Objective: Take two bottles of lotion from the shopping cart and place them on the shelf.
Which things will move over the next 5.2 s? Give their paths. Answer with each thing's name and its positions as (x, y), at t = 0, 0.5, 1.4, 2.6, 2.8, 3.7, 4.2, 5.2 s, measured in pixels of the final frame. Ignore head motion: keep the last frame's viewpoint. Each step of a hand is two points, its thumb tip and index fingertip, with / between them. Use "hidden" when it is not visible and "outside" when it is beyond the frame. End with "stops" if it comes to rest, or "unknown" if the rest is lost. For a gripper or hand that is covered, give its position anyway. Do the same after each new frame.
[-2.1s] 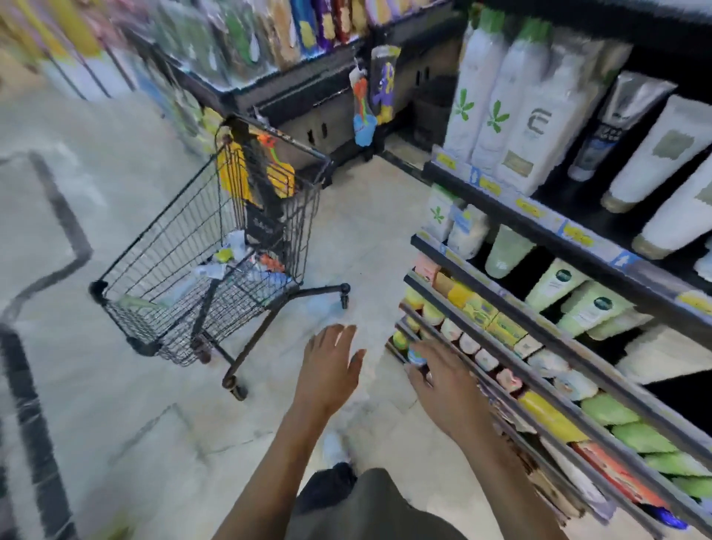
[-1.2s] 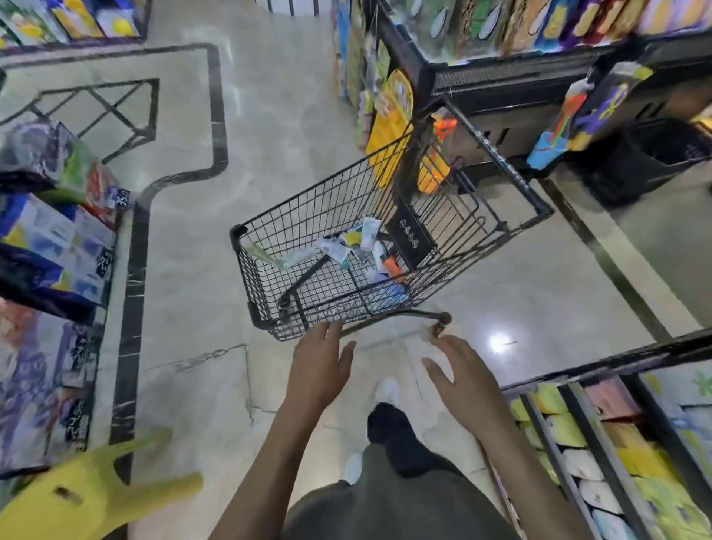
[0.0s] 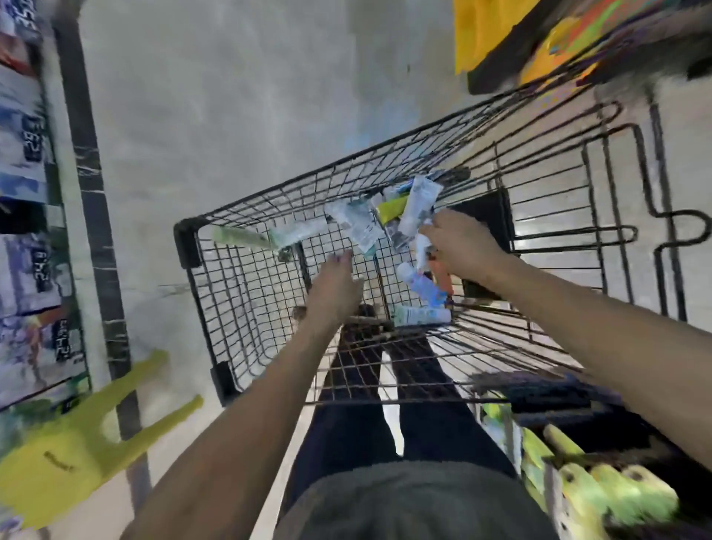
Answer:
black and lime green tube: (356, 224) (356, 224) (362, 227) outside outside outside outside outside
black and lime green tube: (418, 205) (418, 205) (414, 223) outside outside outside outside outside
left hand: (358, 281)/(348, 250) (335, 232)/(354, 209) (368, 244)/(363, 230) outside/(425, 502) outside outside outside outside
right hand: (441, 266)/(428, 236) (433, 210)/(408, 206) (420, 242)/(407, 220) outside outside outside outside outside

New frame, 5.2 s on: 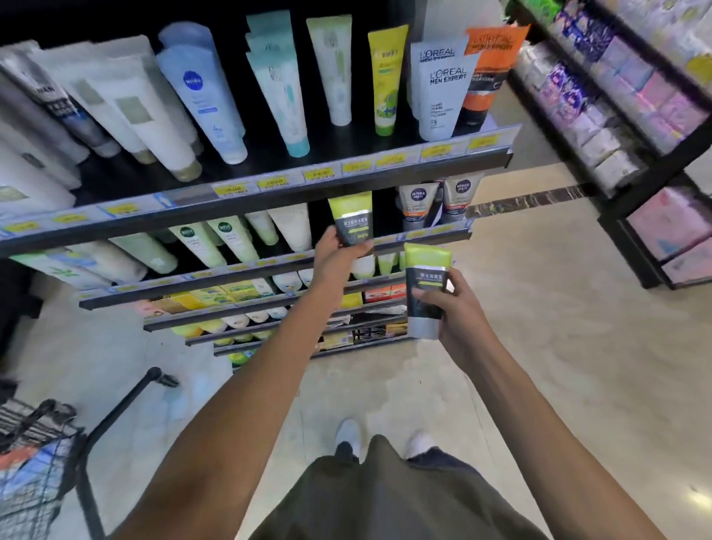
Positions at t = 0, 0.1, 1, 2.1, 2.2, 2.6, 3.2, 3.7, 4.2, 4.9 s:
black and lime green tube: (354, 223) (361, 215) (373, 206) (366, 210) stops
black and lime green tube: (426, 289) (438, 283) (456, 292) (343, 266) (338, 258) (326, 224) stops
left hand: (377, 244)/(353, 233) (379, 234)/(360, 225) (384, 224)/(364, 210) (289, 267)/(280, 249) (289, 265)/(282, 250) (287, 273)/(282, 254) (283, 276)/(282, 254) (287, 276)/(284, 253) (287, 276)/(283, 253) (293, 280)/(282, 255)
right hand: (412, 297)/(420, 273) (425, 292)/(430, 268) (442, 300)/(447, 275) (330, 278)/(351, 258) (324, 267)/(346, 248) (316, 229)/(344, 211) (315, 222)/(339, 205) (317, 232)/(342, 216) (320, 231)/(343, 218) (340, 271)/(352, 251)

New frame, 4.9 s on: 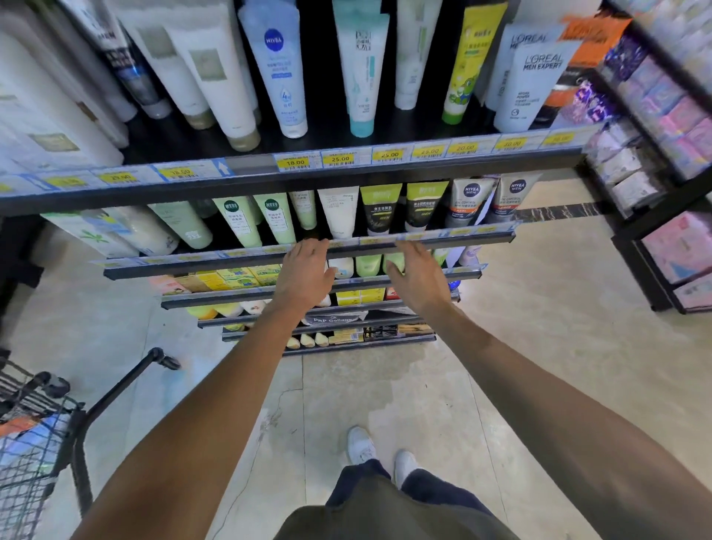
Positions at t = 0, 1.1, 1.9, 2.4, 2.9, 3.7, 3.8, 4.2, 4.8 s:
left hand: (334, 267)/(323, 240) outside outside outside outside outside outside outside outside
right hand: (388, 261)/(399, 243) outside outside outside outside outside outside outside outside

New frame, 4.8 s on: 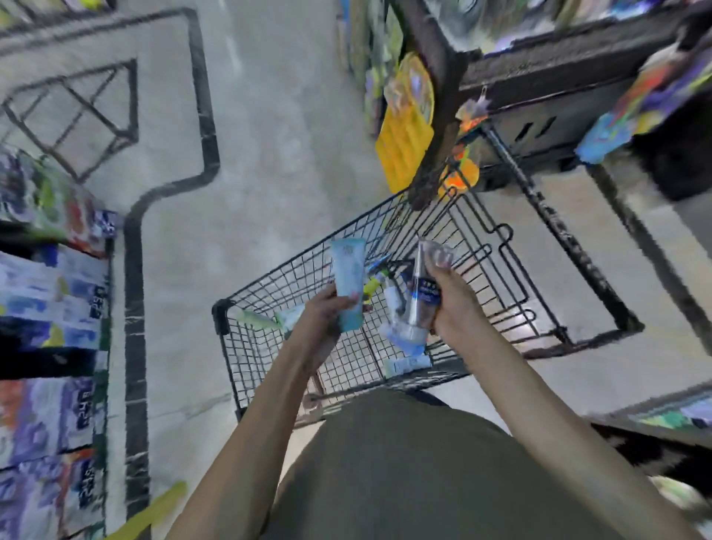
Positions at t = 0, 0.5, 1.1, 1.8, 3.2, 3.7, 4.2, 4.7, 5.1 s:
pale teal tube: (349, 283) (415, 379) outside outside outside outside outside outside outside
silver tube with dark blue label: (425, 289) (497, 414) outside outside hidden hidden hidden hidden hidden
left hand: (360, 305)/(361, 285) (417, 403)/(427, 376) outside outside outside outside outside outside outside
right hand: (423, 263)/(415, 266) (486, 426)/(501, 398) outside outside unknown

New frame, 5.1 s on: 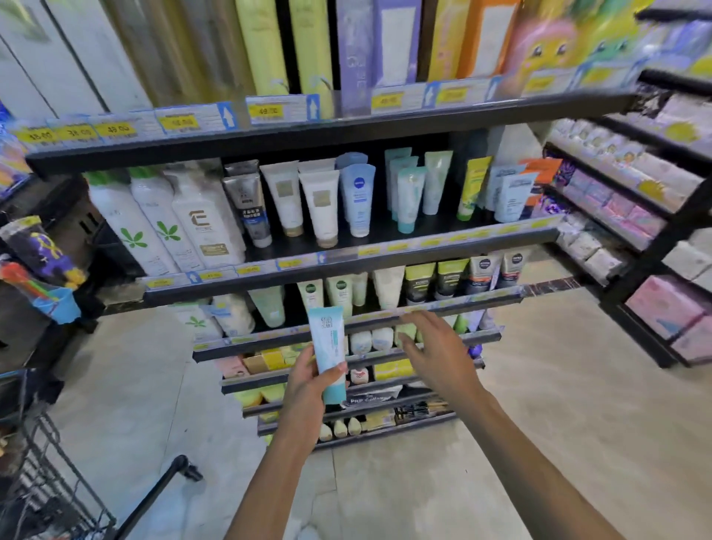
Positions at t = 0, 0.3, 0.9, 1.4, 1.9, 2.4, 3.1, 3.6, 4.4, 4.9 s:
pale teal tube: (329, 354) (391, 348) (419, 232) (424, 182) (420, 201) (418, 204) (428, 203) hidden hidden hidden
left hand: (346, 369)/(331, 342) (406, 365)/(390, 336) (432, 247)/(417, 229) (434, 197)/(418, 182) (427, 219)/(413, 207) (426, 224)/(407, 211) (366, 353)/(339, 346) outside outside outside
right hand: (402, 332)/(403, 317) (464, 325)/(463, 308) (477, 236)/(475, 225) (464, 233)/(466, 232) (465, 233)/(466, 232) (465, 234)/(467, 233) (422, 322)/(407, 308) (304, 498)/(276, 477) outside outside

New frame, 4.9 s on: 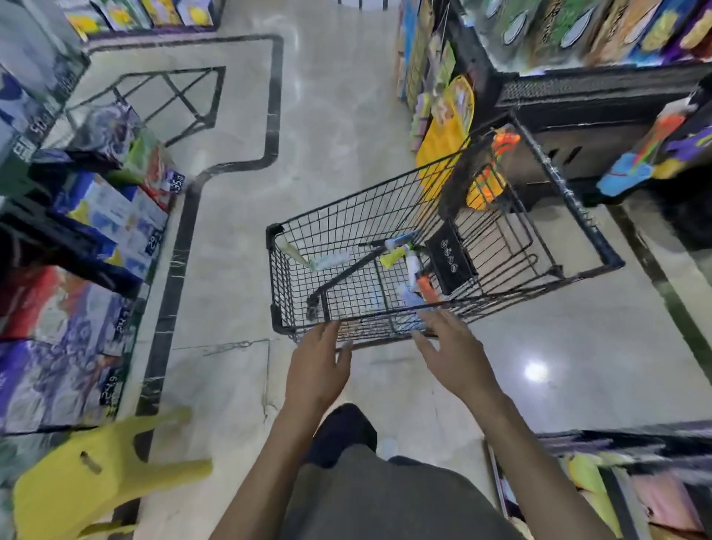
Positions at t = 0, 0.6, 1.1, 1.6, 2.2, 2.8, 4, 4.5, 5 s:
yellow tube with green cap: (393, 256) (393, 256) (393, 256) (399, 252) (378, 248) (365, 219) (379, 213) (498, 310) outside
white tube with gold cap: (413, 266) (413, 266) (413, 266) (408, 265) (403, 260) (414, 236) (446, 254) (572, 426) outside
left hand: (349, 340)/(338, 320) (369, 251)/(362, 244) (387, 258)/(384, 250) (384, 263)/(386, 252) (378, 243)/(375, 246) (361, 203)/(361, 214) (385, 200)/(387, 187) (495, 329)/(520, 308) outside
right hand: (416, 333)/(420, 314) (411, 255)/(410, 247) (405, 253)/(412, 253) (403, 264)/(413, 259) (398, 250)/(401, 253) (412, 221)/(406, 224) (460, 248)/(466, 244) (630, 411)/(630, 406) outside

